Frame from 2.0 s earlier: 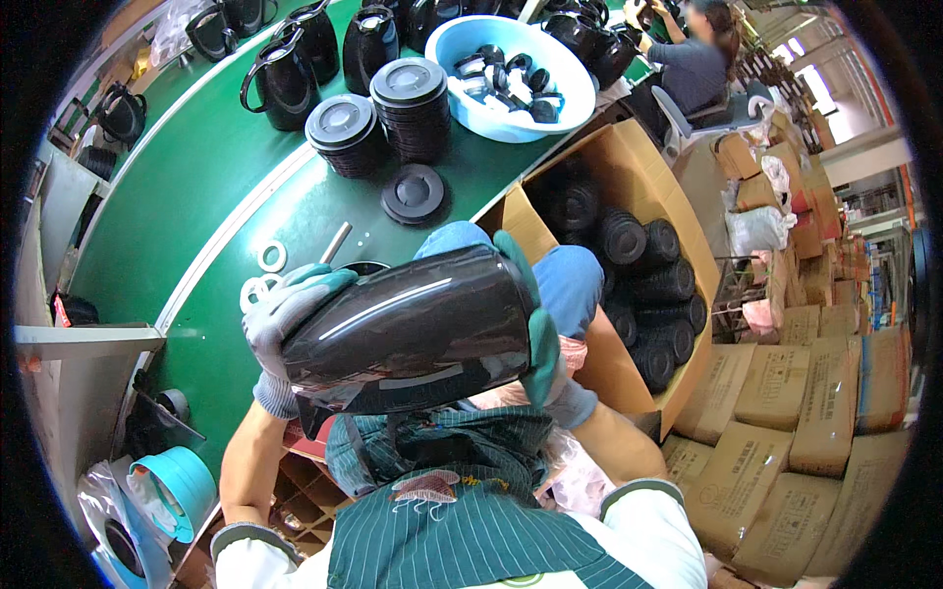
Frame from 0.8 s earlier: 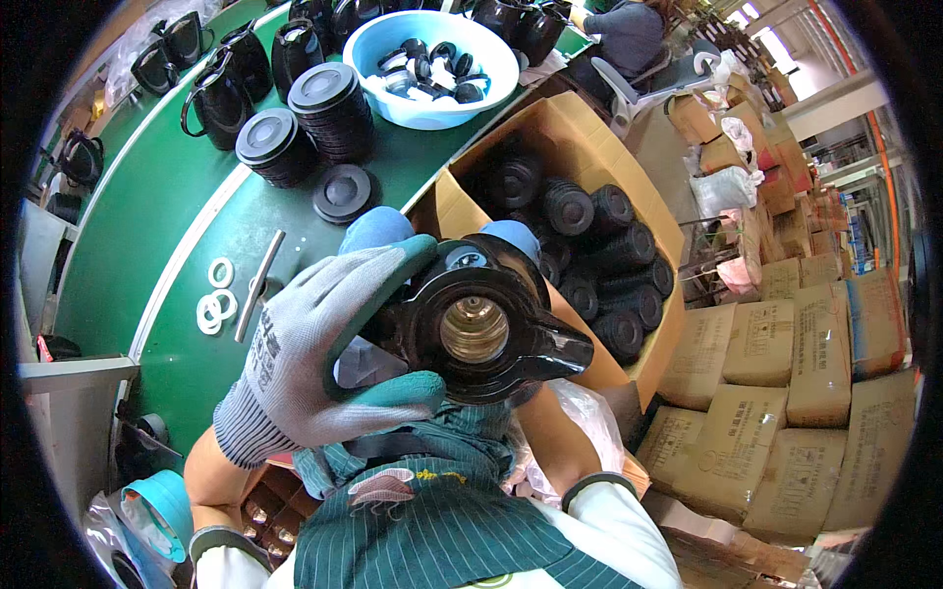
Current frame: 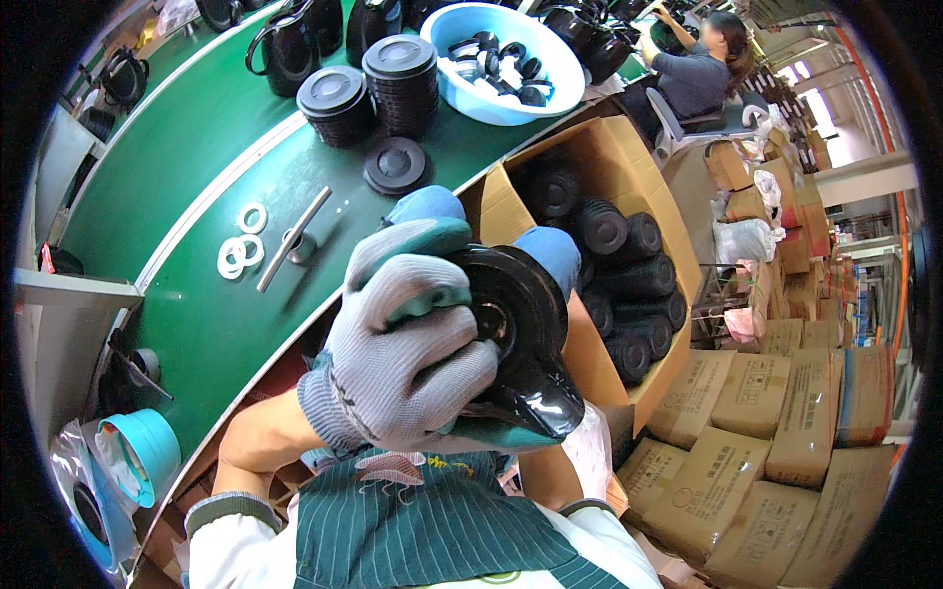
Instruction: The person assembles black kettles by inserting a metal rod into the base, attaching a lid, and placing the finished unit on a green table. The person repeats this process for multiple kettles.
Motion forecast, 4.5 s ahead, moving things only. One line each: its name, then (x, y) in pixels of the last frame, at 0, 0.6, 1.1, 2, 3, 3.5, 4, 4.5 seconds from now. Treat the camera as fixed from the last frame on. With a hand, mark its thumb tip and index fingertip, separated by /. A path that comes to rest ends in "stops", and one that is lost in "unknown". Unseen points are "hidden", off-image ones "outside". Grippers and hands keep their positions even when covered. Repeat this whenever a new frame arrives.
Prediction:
glossy black kettle: (504, 336) (477, 336) (432, 328) (432, 348) (432, 348) (432, 348) (432, 348) (425, 344)
metal T-handle rod tool: (296, 241) (296, 241) (298, 231) (482, 281) (456, 303) (453, 332) (415, 282) (305, 218)
left hand: (444, 416)/(485, 364) (490, 409)/(418, 259) (306, 256)/(282, 227) (478, 331)/(457, 266) (554, 266)/(555, 287) (593, 293)/(571, 348) (430, 141)/(471, 169) (239, 213)/(249, 205)
right hand: (515, 326)/(528, 285) (565, 293)/(530, 256) (444, 291)/(475, 249) (480, 233)/(455, 228) (382, 420)/(400, 395) (345, 400)/(363, 381) (574, 319)/(566, 277) (425, 388)/(427, 327)

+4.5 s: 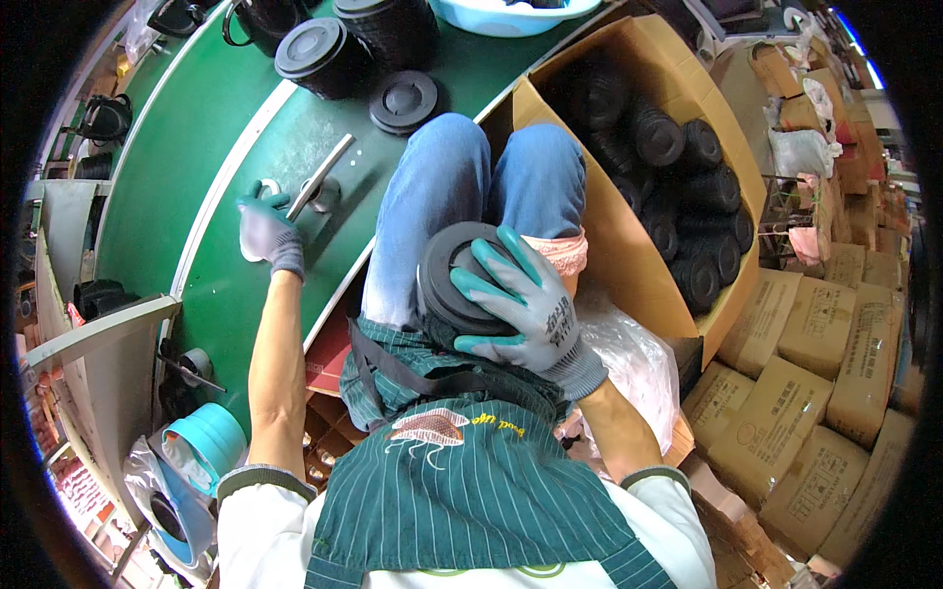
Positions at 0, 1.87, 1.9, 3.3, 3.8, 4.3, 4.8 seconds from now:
glossy black kettle: (464, 294) (233, 38) stops
glossy black kettle: hidden (79, 277) (79, 277) (268, 222) (292, 250) (301, 259) (285, 271)
round black base lid: (405, 102) (405, 102) (405, 102) (405, 102) (405, 102) (384, 105) (375, 249)
left hand: (249, 196)/(260, 183) (188, 117)/(172, 107) (184, 138)/(168, 130) (307, 331)/(280, 261) (322, 279)/(326, 248) (355, 303)/(350, 263) (343, 312)/(346, 263)
right hand: (465, 349)/(459, 280) (408, 159)/(358, 187) (408, 159)/(358, 187) (411, 248)/(419, 177) (362, 201)/(355, 199) (381, 142)/(390, 75) (415, 349)/(368, 211)

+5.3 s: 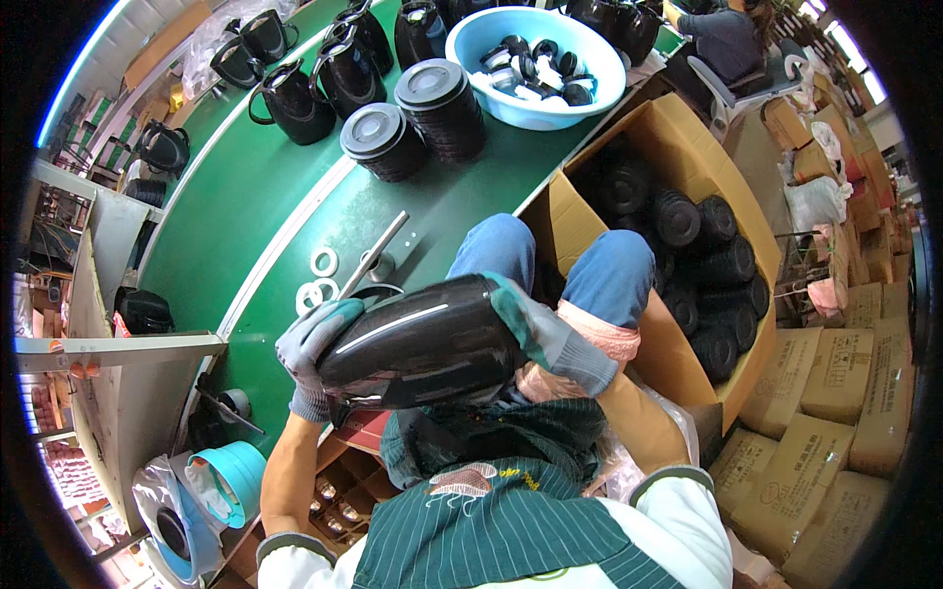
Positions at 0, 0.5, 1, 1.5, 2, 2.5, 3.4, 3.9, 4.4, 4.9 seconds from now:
glossy black kettle: (420, 345) (451, 343) (435, 347) (430, 347) (451, 338) (455, 354) (467, 350) (533, 347) (533, 348) (523, 372)
metal T-handle rod tool: (374, 258) (374, 258) (374, 258) (374, 258) (374, 258) (374, 258) (374, 258) (380, 252) (544, 312) (528, 339)
round black base lid: (508, 324) (533, 317) (550, 320) (550, 328) (551, 339) (551, 353) (576, 362) (542, 326) (552, 338) (527, 363)
left hand: (356, 335)/(351, 307) (382, 341)/(377, 310) (386, 339)/(385, 303) (390, 343)/(403, 316) (391, 331)/(397, 296) (403, 329)/(413, 322) (427, 333)/(438, 306) (406, 283)/(393, 254) (522, 340)/(542, 284) (523, 300)/(527, 288)
right hand: (495, 326)/(490, 279) (526, 322)/(516, 265) (545, 339)/(537, 283) (534, 339)/(520, 271) (545, 322)/(518, 292) (549, 417)/(547, 267) (546, 443)/(584, 304) (534, 378)/(569, 316) (524, 379)/(591, 290) (603, 335)/(567, 338)

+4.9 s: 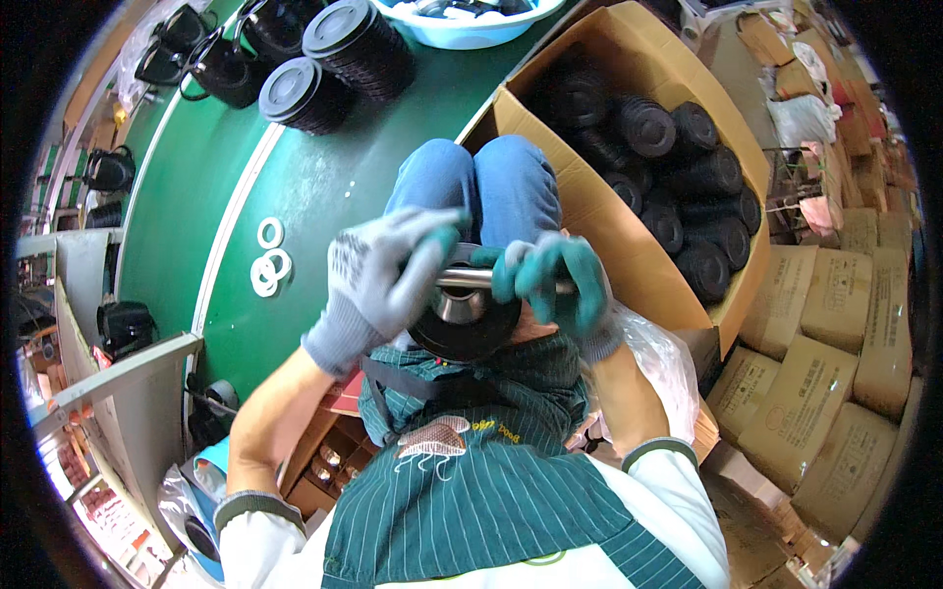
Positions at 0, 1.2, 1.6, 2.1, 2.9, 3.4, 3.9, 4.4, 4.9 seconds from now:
glossy black kettle: (464, 324) (449, 300) (471, 191) (239, 216) (227, 107) (224, 85) stops
glossy black kettle: hidden (118, 328) (118, 328) (118, 328) (118, 328) (118, 328) (118, 328) (118, 322) (167, 236)
metal T-handle rod tool: (464, 284) (318, 221) (309, 234) stops
round black base lid: (464, 314) (458, 276) hidden hidden hidden hidden hidden hidden hidden
left hand: (444, 241)/(454, 224) (315, 230)/(290, 223) (315, 250)/(283, 229) (272, 273)/(214, 243) (273, 143)/(244, 149) (267, 131)/(232, 131) (141, 281)/(112, 302) (128, 301)/(122, 294) (201, 297)/(191, 278)
right hand: (556, 270)/(514, 277) (476, 351)/(486, 256) (567, 192)/(506, 173) (401, 193)/(359, 198) (369, 212)/(331, 235) (365, 218)/(326, 233) (379, 207)/(348, 235) (352, 229)/(318, 244) (308, 257)/(249, 175)

